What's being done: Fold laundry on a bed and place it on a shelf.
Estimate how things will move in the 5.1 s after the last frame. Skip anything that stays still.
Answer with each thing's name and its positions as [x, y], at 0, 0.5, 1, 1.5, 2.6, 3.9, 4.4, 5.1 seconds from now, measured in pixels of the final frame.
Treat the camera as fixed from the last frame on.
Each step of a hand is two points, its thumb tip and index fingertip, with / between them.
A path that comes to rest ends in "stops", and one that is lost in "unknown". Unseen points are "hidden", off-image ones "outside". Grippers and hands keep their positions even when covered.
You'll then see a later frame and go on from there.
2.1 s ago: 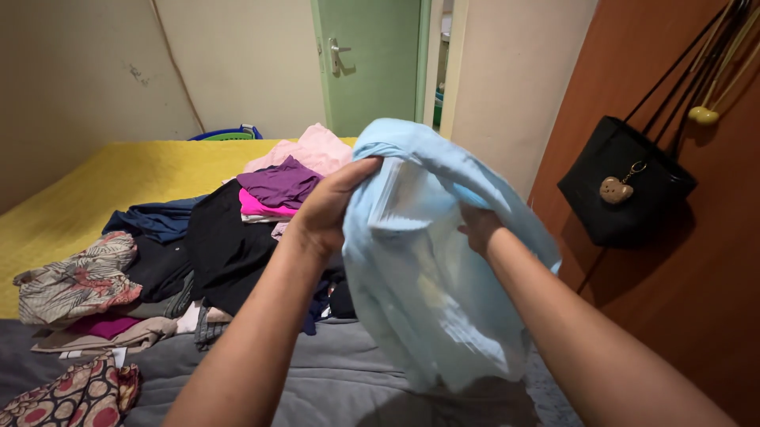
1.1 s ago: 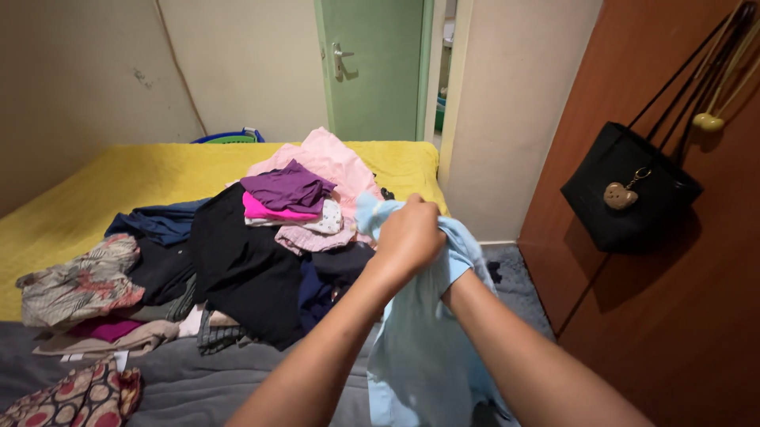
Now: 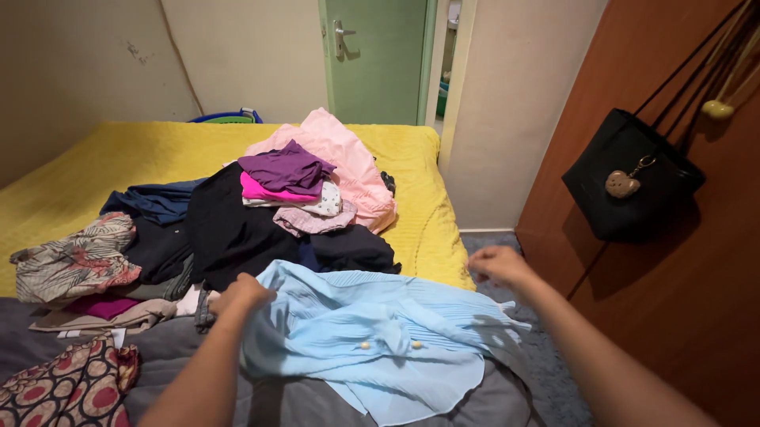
light blue button-up shirt: [374, 332] [373, 340] [414, 307] [450, 296] [368, 270] [378, 239] [393, 326] [388, 305]
left hand: [274, 291]/[247, 281] [352, 317]/[356, 300] [449, 196]/[458, 212] [482, 215]/[470, 213] [340, 128]/[355, 134] [376, 63]/[355, 98] [380, 281]/[377, 271] [394, 353]/[376, 347]
right hand: [466, 265]/[467, 268] [454, 328]/[451, 320] [442, 209]/[427, 211] [460, 202]/[450, 204] [512, 198]/[518, 200] [433, 68]/[429, 77] [428, 292]/[437, 274] [428, 350]/[433, 346]

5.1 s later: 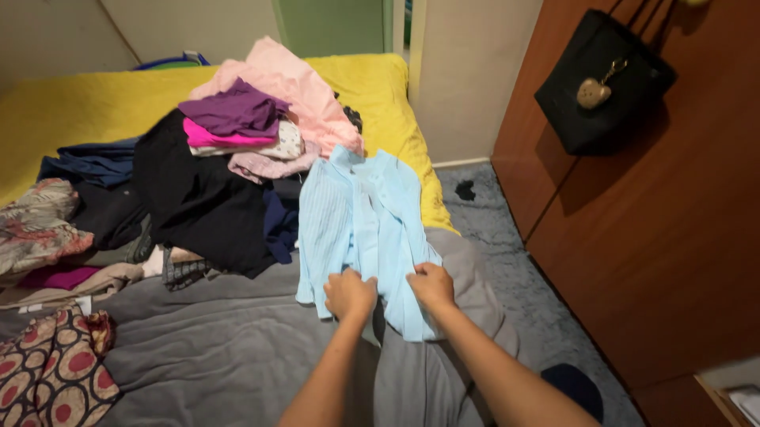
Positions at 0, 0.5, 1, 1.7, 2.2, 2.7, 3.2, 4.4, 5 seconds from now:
left hand: [375, 282]/[358, 279] [354, 274]/[348, 269] [359, 266]/[357, 266] [385, 267]/[381, 272] [377, 253]/[377, 255] [368, 238]/[357, 233] [377, 234]/[374, 231] [388, 250]/[386, 246] [393, 258]/[388, 252]
right hand: [409, 276]/[413, 273] [408, 267]/[407, 273] [406, 275]/[410, 269] [393, 271]/[395, 265] [389, 256]/[389, 258] [396, 238]/[394, 238] [391, 237]/[391, 239] [396, 244]/[394, 247] [398, 252]/[398, 255]

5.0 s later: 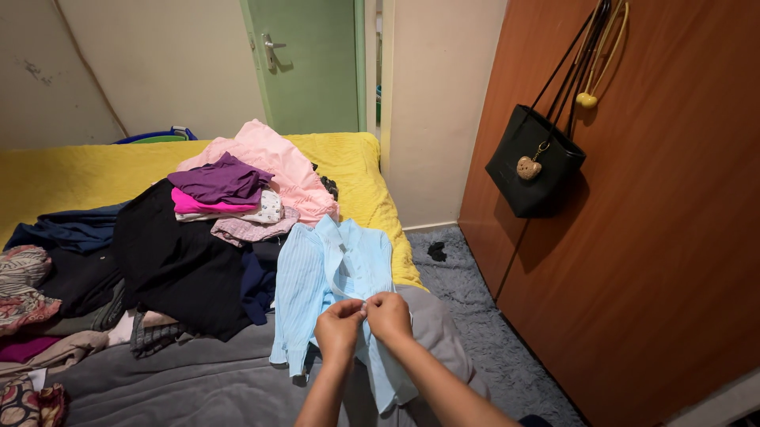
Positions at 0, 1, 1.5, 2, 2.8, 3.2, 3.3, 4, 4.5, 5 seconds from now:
light blue button-up shirt: [338, 292] [345, 305] stops
left hand: [363, 310]/[359, 305] [349, 317]/[344, 310] [351, 309]/[357, 306] [366, 316]/[361, 307] [356, 303]/[356, 307] [362, 312]/[356, 305] [360, 313]/[354, 304] [371, 314]/[367, 305] [372, 315]/[371, 303] [368, 315]/[373, 303]
right hand: [368, 304]/[368, 307] [356, 331]/[354, 331] [373, 311]/[373, 312] [372, 300]/[366, 302] [375, 305]/[377, 298] [375, 302]/[380, 293] [376, 302]/[380, 294] [376, 305]/[382, 299] stops

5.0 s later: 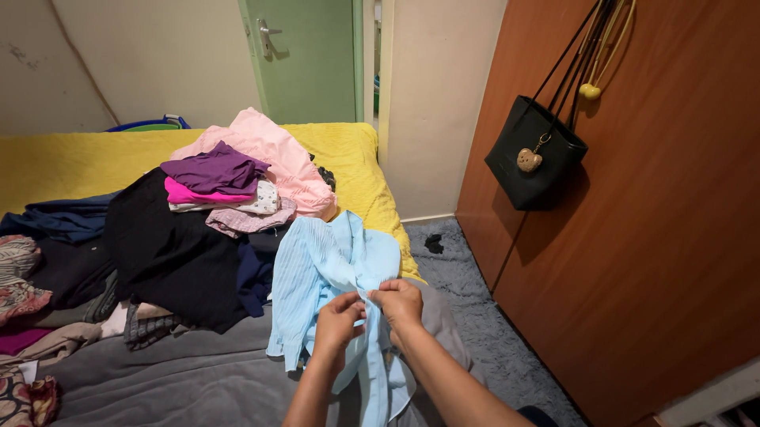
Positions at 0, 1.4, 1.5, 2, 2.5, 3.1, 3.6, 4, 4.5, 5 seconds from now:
light blue button-up shirt: [338, 294] [328, 291] [331, 293] [330, 294] [331, 296] [333, 296] [334, 301] [332, 305] [338, 308] [337, 311]
left hand: [360, 307]/[365, 295] [342, 298]/[344, 300] [344, 298]/[343, 302] [345, 299]/[341, 307] [352, 299]/[353, 305] [353, 302]/[355, 306] [338, 294]/[337, 292] [331, 322]/[325, 307] [352, 327]/[349, 315] [339, 319]/[346, 322]
right hand: [370, 293]/[378, 289] [351, 303]/[351, 295] [352, 303]/[352, 297] [351, 304]/[354, 307] [363, 297]/[362, 304] [361, 296]/[361, 298] [352, 309]/[351, 304] [342, 358]/[339, 354] [366, 318]/[373, 322] [360, 317]/[365, 318]

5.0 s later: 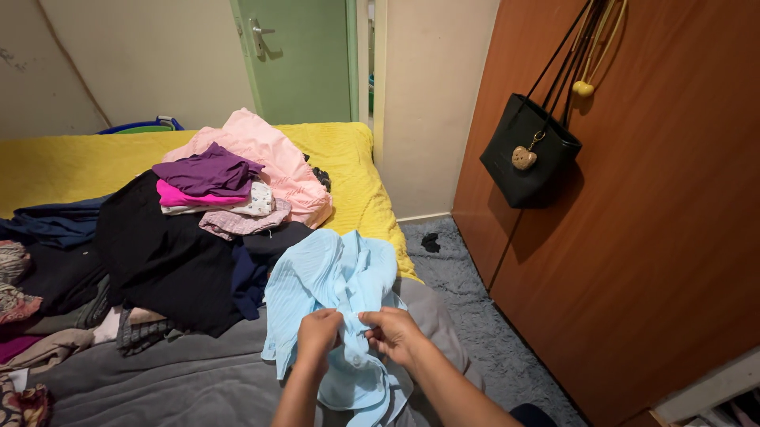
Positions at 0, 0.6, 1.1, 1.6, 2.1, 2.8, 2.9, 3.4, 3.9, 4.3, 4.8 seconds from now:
light blue button-up shirt: [337, 308] [336, 311] [336, 311] [335, 312] [337, 310] [338, 309] [339, 310] [340, 310] [338, 327] [342, 328] [347, 326]
left hand: [339, 317]/[346, 320] [349, 316]/[348, 311] [352, 314]/[351, 309] [355, 318]/[351, 308] [355, 314]/[354, 307] [361, 307]/[365, 305] [362, 303]/[363, 304] [351, 309]/[353, 310] [326, 310]/[325, 308] [339, 322]/[319, 313] [315, 312]/[320, 317]
right hand: [360, 315]/[365, 316] [361, 312]/[359, 313] [362, 310]/[358, 312] [359, 315]/[365, 318] [360, 315]/[368, 317] [370, 299]/[376, 310] [366, 301]/[373, 312] [362, 312]/[367, 317] [347, 382]/[367, 390] [367, 325]/[383, 329] [373, 340]/[379, 341]

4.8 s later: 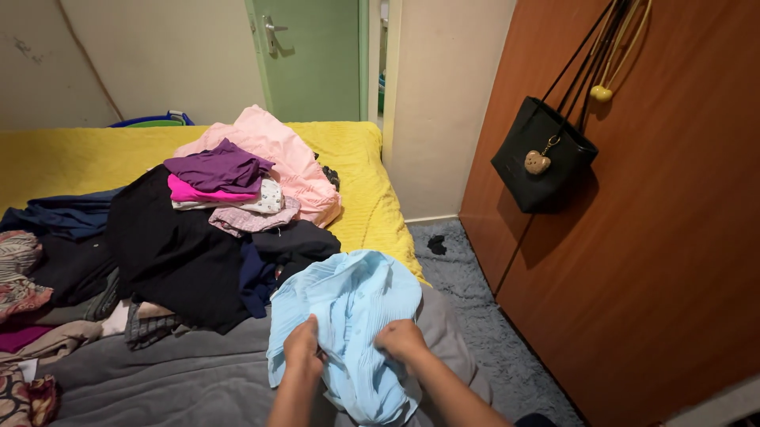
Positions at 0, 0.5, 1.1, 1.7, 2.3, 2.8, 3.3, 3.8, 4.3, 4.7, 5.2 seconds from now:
left hand: [314, 314]/[318, 319] [344, 320]/[342, 315] [353, 316]/[345, 312] [357, 316]/[350, 307] [353, 311]/[349, 304] [346, 308]/[345, 303] [353, 312]/[354, 307] [334, 303]/[328, 311] [340, 304]/[344, 307] [337, 297]/[338, 297] [350, 287]/[348, 284]
right hand: [373, 342]/[379, 344] [376, 326]/[378, 324] [360, 315]/[361, 318] [361, 309]/[364, 316] [360, 309]/[361, 315] [354, 313]/[355, 320] [358, 311]/[359, 316] [341, 342]/[347, 344] [375, 306]/[390, 280] [367, 319]/[373, 315] [368, 288]/[368, 286]

